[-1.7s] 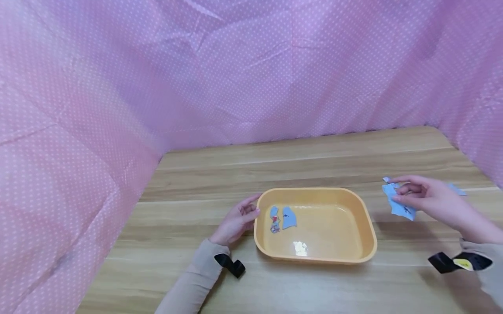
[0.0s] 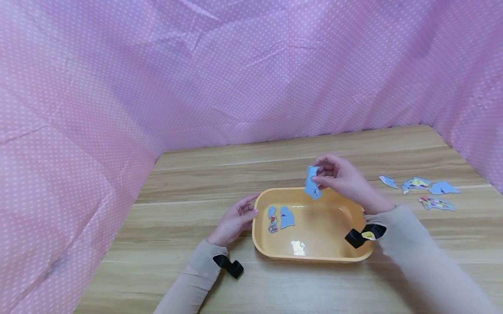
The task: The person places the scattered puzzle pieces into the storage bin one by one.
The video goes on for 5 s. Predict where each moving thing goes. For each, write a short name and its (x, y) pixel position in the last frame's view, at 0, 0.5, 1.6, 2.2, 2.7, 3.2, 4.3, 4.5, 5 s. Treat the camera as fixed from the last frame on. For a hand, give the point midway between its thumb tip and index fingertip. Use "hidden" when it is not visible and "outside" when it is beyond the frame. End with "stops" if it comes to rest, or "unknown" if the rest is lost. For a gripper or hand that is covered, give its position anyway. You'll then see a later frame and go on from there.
long light-blue puzzle piece: (313, 183) (302, 194) (302, 217) (301, 220) stops
right hand: (314, 175) (299, 187) (297, 213) (296, 216) (297, 216) (298, 217) (298, 208) (298, 206) (303, 190)

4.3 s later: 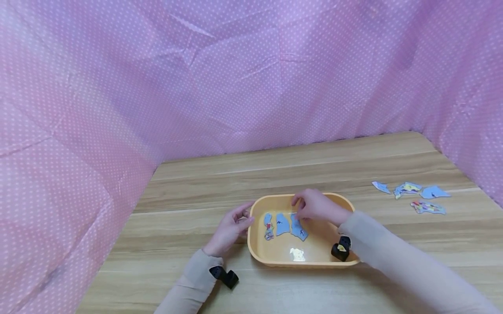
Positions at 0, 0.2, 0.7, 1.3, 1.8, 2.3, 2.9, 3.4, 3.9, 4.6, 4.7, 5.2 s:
right hand: (292, 214) (292, 211) (297, 196) (321, 192) (346, 199) (366, 205) (391, 201) (411, 199) (416, 206) (418, 211) stops

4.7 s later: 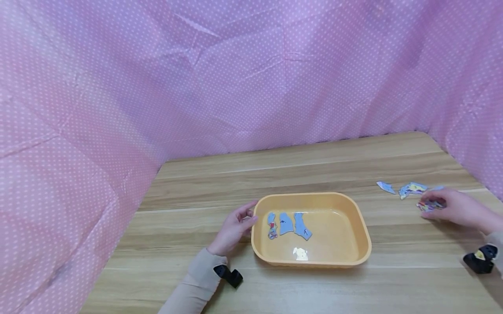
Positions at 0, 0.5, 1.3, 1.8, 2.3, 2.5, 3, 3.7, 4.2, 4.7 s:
colorful cartoon puzzle piece: (431, 206) (428, 208) (418, 216) (419, 218) (414, 221) (409, 221) (393, 223) (370, 214) (366, 213) (361, 208)
right hand: (423, 212) (426, 213) (419, 219) (419, 217) (413, 219) (409, 219) (396, 221) (377, 213) (372, 210) (363, 203)

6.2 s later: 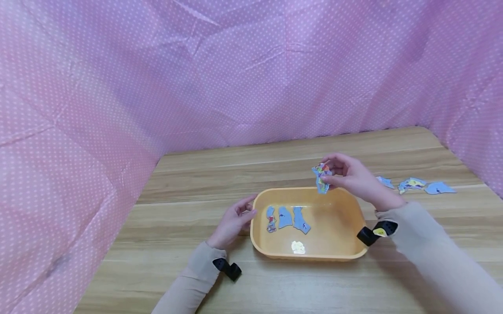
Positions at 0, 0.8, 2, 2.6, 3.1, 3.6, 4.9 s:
colorful cartoon puzzle piece: (322, 178) (309, 187) (313, 215) (314, 218) stops
right hand: (320, 172) (307, 183) (308, 211) (311, 216) (311, 218) (310, 218) (307, 207)

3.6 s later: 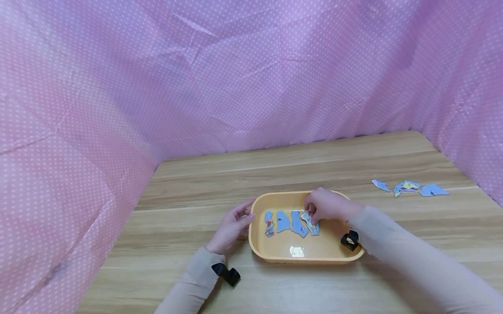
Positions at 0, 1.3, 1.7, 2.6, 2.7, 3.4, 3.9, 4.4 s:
right hand: (308, 221) (305, 211) (307, 202) (334, 193) (338, 192) (358, 183) (369, 178) (373, 179)

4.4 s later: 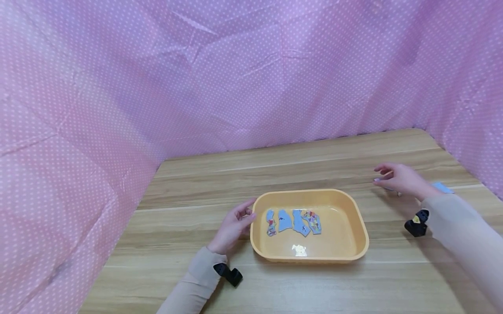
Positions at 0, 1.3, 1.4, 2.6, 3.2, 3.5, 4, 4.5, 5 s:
small pointed light-blue puzzle piece: (378, 181) (379, 183) (379, 183) (380, 188) (374, 190) (366, 192) (354, 186) (350, 183) (335, 185)
right hand: (376, 177) (377, 183) (377, 184) (374, 188) (369, 189) (363, 190) (353, 184) (350, 180) (334, 181)

